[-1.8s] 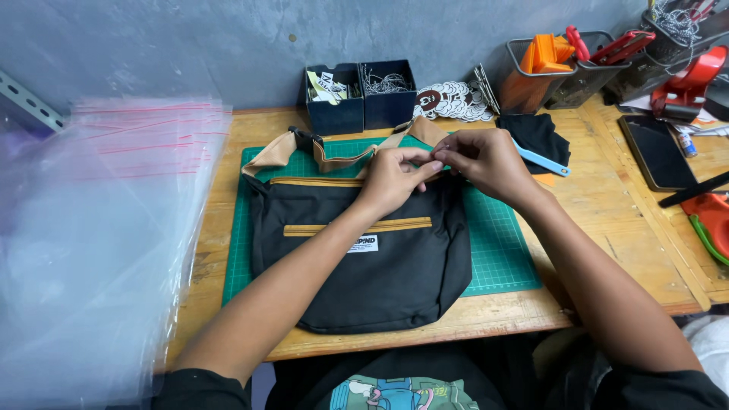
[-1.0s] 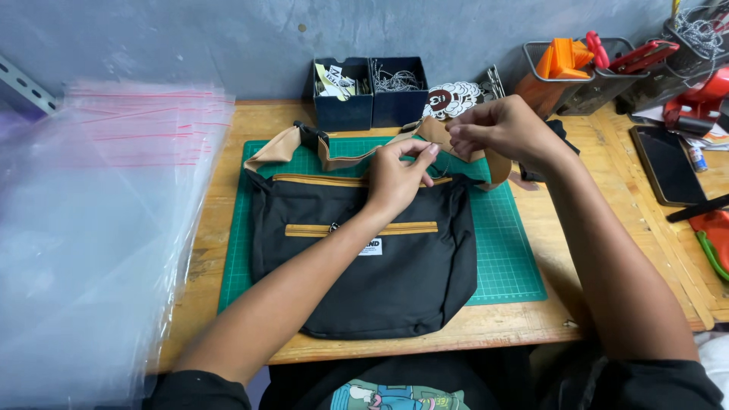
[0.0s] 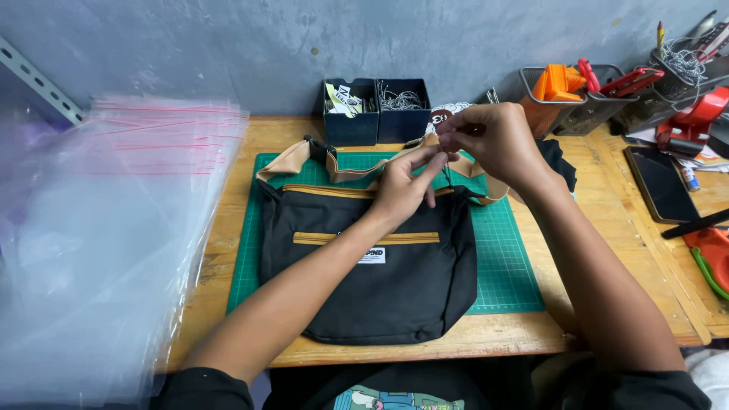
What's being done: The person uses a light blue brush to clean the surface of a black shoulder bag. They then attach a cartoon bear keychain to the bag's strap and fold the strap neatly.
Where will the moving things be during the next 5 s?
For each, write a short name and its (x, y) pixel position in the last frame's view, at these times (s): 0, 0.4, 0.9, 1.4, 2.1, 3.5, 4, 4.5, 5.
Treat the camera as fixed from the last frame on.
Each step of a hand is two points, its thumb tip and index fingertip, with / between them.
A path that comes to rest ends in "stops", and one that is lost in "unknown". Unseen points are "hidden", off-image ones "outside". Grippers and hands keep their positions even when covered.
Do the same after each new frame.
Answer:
brown and white cartoon hang tag: hidden hidden (439, 117) (454, 100) (469, 131) (459, 167) (456, 175) (452, 204) (451, 205)
left hand: (448, 154)/(452, 148) (433, 153)/(441, 160) (433, 153)/(437, 153) (437, 156)/(440, 157) (441, 158)/(443, 157) (441, 165)/(443, 162) (443, 164)/(445, 162) (452, 172)/(457, 162) (450, 171)/(453, 171)
right hand: (443, 141)/(441, 133) (442, 109)/(449, 104) (447, 127)/(454, 105) (454, 113)/(469, 79) (481, 129)/(478, 108) (464, 165)/(466, 136) (459, 163)/(460, 160) (458, 157)/(458, 157) (456, 167)/(449, 146)

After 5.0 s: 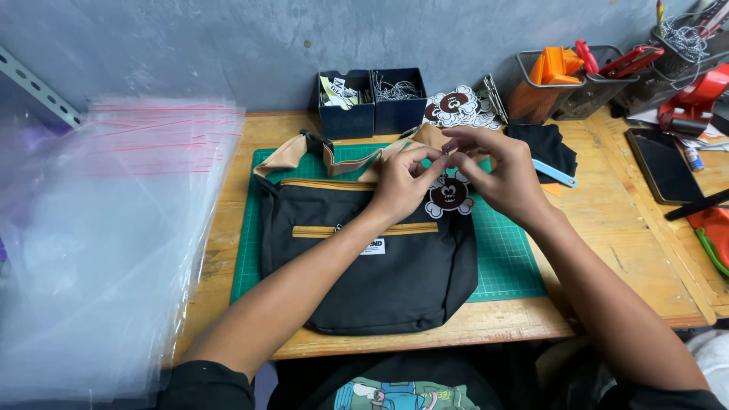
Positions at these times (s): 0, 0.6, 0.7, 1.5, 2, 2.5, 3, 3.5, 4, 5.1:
left hand: (447, 159)/(450, 159) (444, 157)/(449, 164) (442, 156)/(448, 163) (450, 174)/(451, 160) (437, 163)/(441, 158) (439, 153)/(440, 162) (438, 152)/(440, 153) (445, 162)/(443, 149) stops
right hand: (452, 153)/(444, 133) (457, 157)/(447, 129) (457, 162)/(444, 136) (455, 153)/(462, 153) (452, 161)/(456, 159) (451, 161)/(451, 157) (445, 170)/(448, 162) (450, 162)/(452, 158) stops

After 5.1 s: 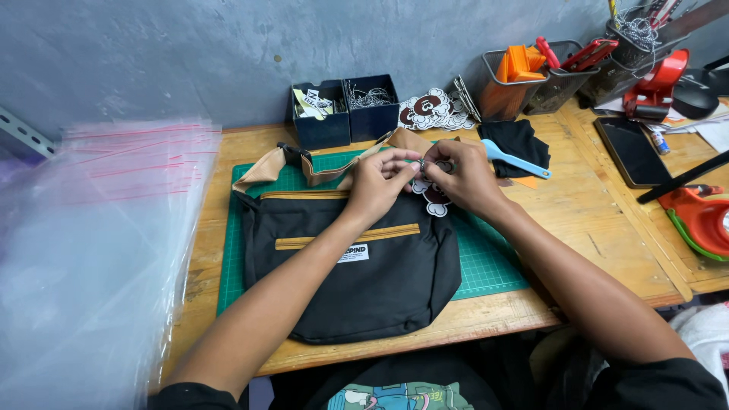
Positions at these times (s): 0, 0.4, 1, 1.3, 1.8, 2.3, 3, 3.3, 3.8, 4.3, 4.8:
brown and white cartoon hang tag: (436, 191) (434, 192) (432, 193) (431, 192) (432, 183) (422, 225) (416, 224) stops
thin tag string with pin: (421, 165) (420, 164) (420, 163) (418, 167) (426, 156) (428, 194) (420, 195) stops
left hand: (418, 165)/(420, 154) (414, 164)/(416, 157) (416, 166)/(416, 155) (409, 154)/(409, 154) (409, 168)/(419, 152) (406, 150)/(413, 154) (311, 175)/(311, 176) (268, 218)/(267, 205) (311, 208)/(306, 209) (297, 179)/(292, 160) (203, 148)/(190, 149)
right hand: (426, 165)/(427, 163) (424, 169)/(425, 165) (422, 171)/(423, 167) (424, 168)/(426, 164) (431, 156)/(426, 150) (425, 213)/(424, 205) (420, 176)/(416, 168) (409, 198)/(405, 189) (385, 205)/(381, 193) (402, 145)/(380, 130) (415, 133)/(408, 124)

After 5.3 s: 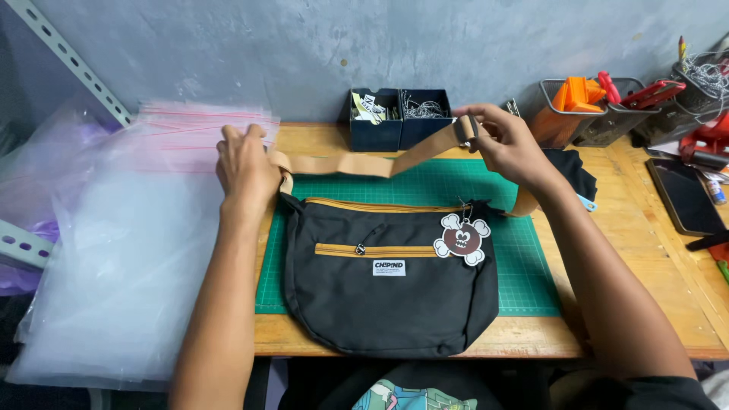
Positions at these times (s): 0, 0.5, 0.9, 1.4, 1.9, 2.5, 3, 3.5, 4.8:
black shoulder bag with tan strap: (391, 276) (390, 275) (389, 276) (389, 276) (389, 275) (382, 263) (389, 263) (396, 275) (420, 258)
left hand: (271, 161)/(263, 141) (416, 175)/(411, 142) (404, 171)/(399, 140) (399, 170)/(398, 147) (396, 154)/(382, 176) (253, 96)/(268, 104) (288, 169)/(286, 149) (268, 144)/(264, 127) (271, 156)/(288, 157)
right hand: (472, 144)/(459, 116) (421, 174)/(415, 132) (412, 174)/(413, 132) (412, 174)/(413, 137) (407, 178)/(409, 140) (474, 163)/(464, 147) (475, 157)/(469, 154) (497, 183)/(492, 188) (468, 193)/(462, 165)

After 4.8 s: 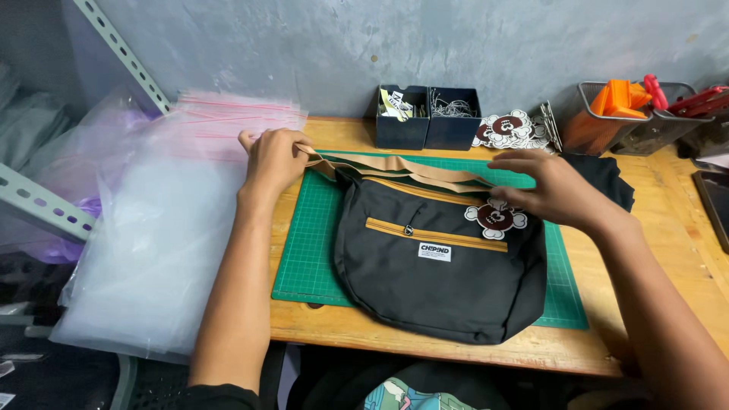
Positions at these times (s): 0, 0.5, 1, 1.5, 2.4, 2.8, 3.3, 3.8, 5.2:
black shoulder bag with tan strap: (439, 259) (438, 260) (439, 259) (437, 259) (438, 264) (429, 266) stops
left hand: (298, 148)/(314, 150) (290, 144)/(298, 140) (315, 143)/(312, 137) (386, 180)/(400, 155) (391, 192)/(379, 190) (375, 185)/(360, 185) (364, 185)/(348, 188) (377, 179)/(369, 176) (391, 180)/(393, 147)
right hand: (493, 195)/(488, 166) (437, 165)/(432, 160) (408, 172)/(410, 168) (407, 179)/(407, 167) (400, 154)/(378, 165) (436, 176)/(424, 175) (445, 186)/(450, 175) (423, 185)/(427, 180) (468, 185)/(472, 178)

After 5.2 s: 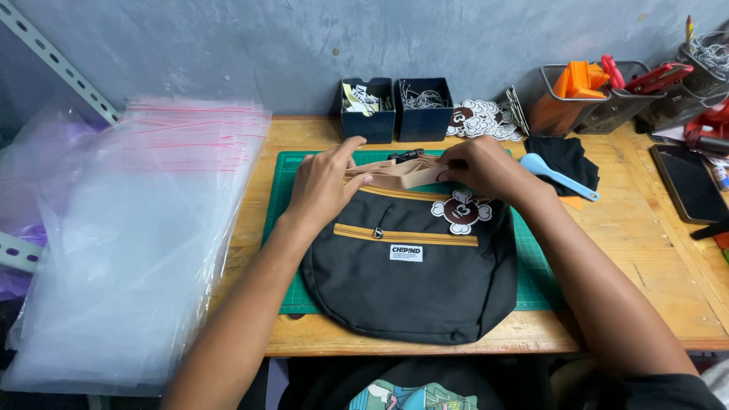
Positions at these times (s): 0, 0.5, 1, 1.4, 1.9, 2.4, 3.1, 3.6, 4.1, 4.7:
black shoulder bag with tan strap: (409, 261) (405, 261) (405, 262) (406, 262) (392, 255) (394, 255) (406, 259) (401, 257) stops
left hand: (365, 179)/(363, 145) (357, 171)/(359, 172) (355, 178)/(355, 180) (349, 186)/(346, 178) (345, 179)/(345, 156) (369, 201)/(368, 192) (388, 186)/(381, 179) (376, 190)/(362, 186) (385, 190)/(374, 195) (385, 180)/(351, 201)
right hand: (443, 177)/(446, 170) (426, 186)/(431, 153) (430, 181)/(432, 158) (411, 170)/(425, 155) (405, 176)/(411, 164) (403, 170)/(413, 162) (415, 186)/(423, 205) (406, 205)/(431, 216) (391, 199)/(389, 197) (379, 183)/(381, 188)

